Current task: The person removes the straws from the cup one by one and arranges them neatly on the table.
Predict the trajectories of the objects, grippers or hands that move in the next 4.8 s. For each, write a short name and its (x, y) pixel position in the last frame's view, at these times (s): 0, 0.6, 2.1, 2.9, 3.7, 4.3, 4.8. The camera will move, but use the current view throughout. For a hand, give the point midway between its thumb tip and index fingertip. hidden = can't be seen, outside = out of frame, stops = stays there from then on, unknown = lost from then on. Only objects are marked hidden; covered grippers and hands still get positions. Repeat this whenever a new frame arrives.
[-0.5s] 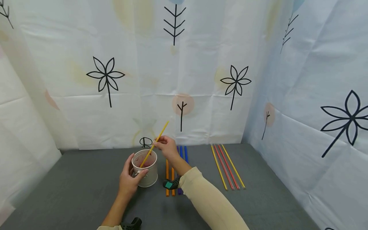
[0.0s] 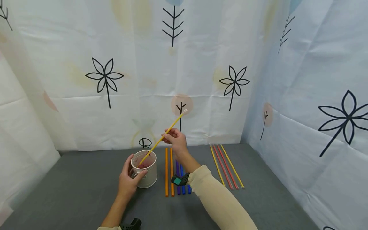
thin yellow straw: (163, 137) (182, 125) (233, 135) (246, 143) (250, 152) (249, 160) (243, 160)
right hand: (163, 133) (182, 120) (232, 131) (246, 140) (249, 147) (247, 155) (245, 162)

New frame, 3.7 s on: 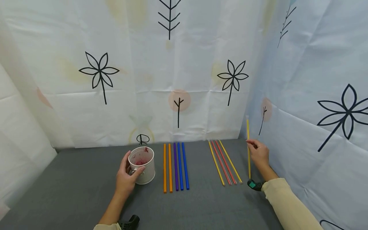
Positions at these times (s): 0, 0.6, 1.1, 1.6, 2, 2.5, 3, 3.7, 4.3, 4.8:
thin yellow straw: (248, 148) (247, 155) (241, 156) (241, 158) (241, 160) (242, 164) (239, 162) (236, 161) stops
right hand: (248, 143) (245, 151) (244, 158) (242, 158) (240, 160) (242, 165) (239, 164) stops

